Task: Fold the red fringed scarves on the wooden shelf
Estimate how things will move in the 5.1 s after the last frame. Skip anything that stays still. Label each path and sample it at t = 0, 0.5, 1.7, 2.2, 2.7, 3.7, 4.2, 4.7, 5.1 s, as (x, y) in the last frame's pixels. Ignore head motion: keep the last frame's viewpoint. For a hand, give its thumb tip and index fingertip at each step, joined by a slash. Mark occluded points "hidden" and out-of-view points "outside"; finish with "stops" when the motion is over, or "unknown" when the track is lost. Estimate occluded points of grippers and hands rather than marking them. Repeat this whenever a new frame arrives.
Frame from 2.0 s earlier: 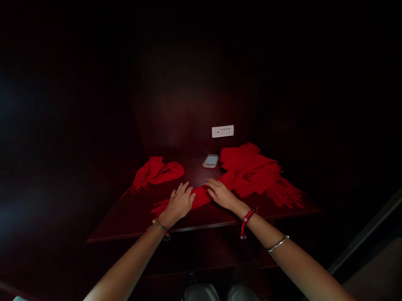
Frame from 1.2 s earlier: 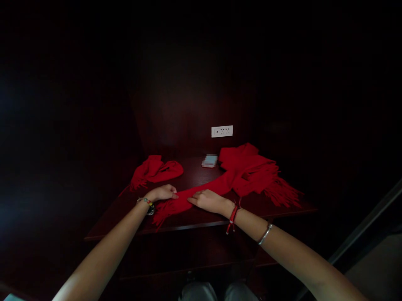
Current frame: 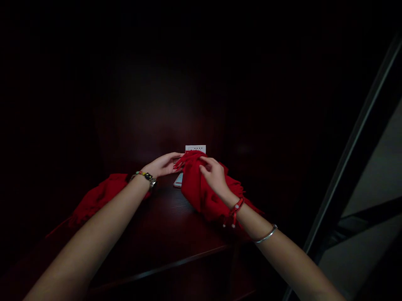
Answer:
red fringed scarf: (200, 186) (218, 200) (213, 192) (175, 177) (161, 212) (172, 214) (156, 221) (149, 219) (155, 223)
left hand: (182, 158)/(188, 159) (220, 192)/(217, 185) (215, 195)/(212, 188) (161, 162)/(159, 146) (135, 196)/(140, 190) (154, 201)/(151, 192) (127, 212)/(119, 200) (126, 199)/(124, 199) (139, 239)/(147, 205)
right hand: (202, 167)/(198, 159) (229, 193)/(220, 179) (221, 191)/(217, 188) (175, 176)/(177, 175) (167, 200)/(171, 197) (220, 201)/(209, 192) (205, 204)/(196, 199) (191, 211)/(189, 207) (174, 227)/(176, 222)

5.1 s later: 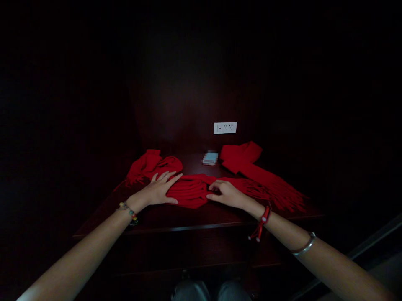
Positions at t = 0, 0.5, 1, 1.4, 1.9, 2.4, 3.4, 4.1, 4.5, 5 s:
red fringed scarf: (189, 190) (186, 190) (177, 191) (173, 192) (165, 195) (159, 194) (160, 195) (163, 199) (147, 200) (140, 200)
left hand: (176, 200)/(181, 174) (162, 184)/(176, 174) (153, 192)/(158, 177) (132, 192)/(149, 181) (149, 200)/(151, 182) (119, 202)/(140, 194) (123, 202)/(140, 198) (159, 187)/(164, 177) (142, 189)/(151, 181) (144, 176)/(146, 172)
right hand: (206, 195)/(207, 191) (218, 191)/(217, 192) (218, 208)/(210, 195) (231, 193)/(226, 194) (246, 173)/(237, 168) (258, 190)/(249, 191) (256, 197)/(242, 194) (207, 184)/(201, 183) (173, 190)/(174, 189) (196, 153)/(187, 152)

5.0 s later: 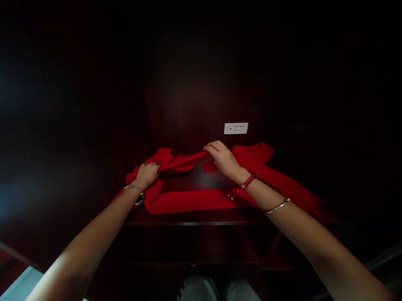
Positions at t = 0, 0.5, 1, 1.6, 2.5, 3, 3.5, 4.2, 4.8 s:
red fringed scarf: (157, 194) (173, 197) (177, 197) (182, 198) (178, 197) (178, 197) (181, 192) (177, 197) (177, 198)
right hand: (211, 152)/(202, 151) (258, 192)/(249, 187) (277, 190)/(265, 188) (263, 191)/(253, 180) (262, 191)/(249, 187) (264, 194)/(249, 189) (267, 190)/(253, 184) (262, 194)/(248, 190) (266, 192)/(257, 189)

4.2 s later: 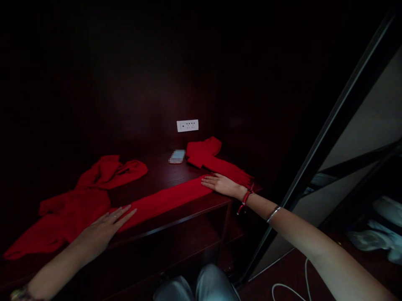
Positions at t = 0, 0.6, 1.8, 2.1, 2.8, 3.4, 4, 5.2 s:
red fringed scarf: (126, 214) (126, 215) (120, 214) stops
left hand: (107, 233)/(132, 211) (187, 200)/(187, 189) (175, 198)/(180, 188) stops
right hand: (212, 186)/(201, 185) (215, 183)/(209, 182) (222, 181)/(217, 182) (208, 196)/(205, 198) (214, 190)/(208, 192) (215, 190)/(209, 192) (208, 185)/(202, 187) (207, 183)/(202, 185)

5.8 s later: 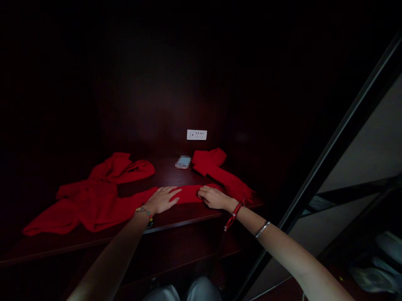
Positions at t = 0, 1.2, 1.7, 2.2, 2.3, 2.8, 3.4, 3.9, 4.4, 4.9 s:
left hand: (178, 199)/(182, 190) (181, 202)/(185, 192) (178, 196)/(183, 192) (176, 200)/(185, 194) (174, 200)/(184, 194) (176, 205)/(182, 196) (174, 202)/(181, 197) (168, 202)/(177, 198) (161, 203)/(171, 199) (165, 200)/(171, 199)
right hand: (207, 198)/(202, 200) (208, 197)/(201, 195) (211, 190)/(205, 188) (213, 197)/(206, 196) (214, 196)/(207, 195) (215, 200)/(208, 197) (195, 194)/(192, 186) (197, 196)/(194, 186) (205, 191)/(201, 181) (197, 200)/(188, 188)

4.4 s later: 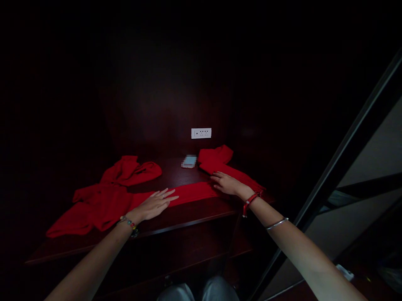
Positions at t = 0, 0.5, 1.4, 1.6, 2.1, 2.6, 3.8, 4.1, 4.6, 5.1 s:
red fringed scarf: (135, 202) (131, 202) (145, 204) (149, 205) (159, 198) (169, 192) (168, 190) (167, 190) (153, 193) (146, 195)
left hand: (169, 202)/(178, 198) (173, 199)/(179, 198) (187, 188)/(187, 182) (187, 184)/(189, 174) (201, 159)/(203, 153) (215, 176)/(216, 165) (162, 193)/(169, 186) (160, 193)/(165, 184) (116, 194)/(115, 188) (111, 198)/(117, 188)
right hand: (212, 189)/(208, 179) (204, 199)/(195, 187) (202, 190)/(194, 185) (203, 187)/(196, 183) (222, 160)/(214, 156) (239, 172)/(235, 172) (204, 187)/(197, 182) (201, 190)/(195, 186) (203, 189)/(196, 186) (204, 189)/(198, 185)

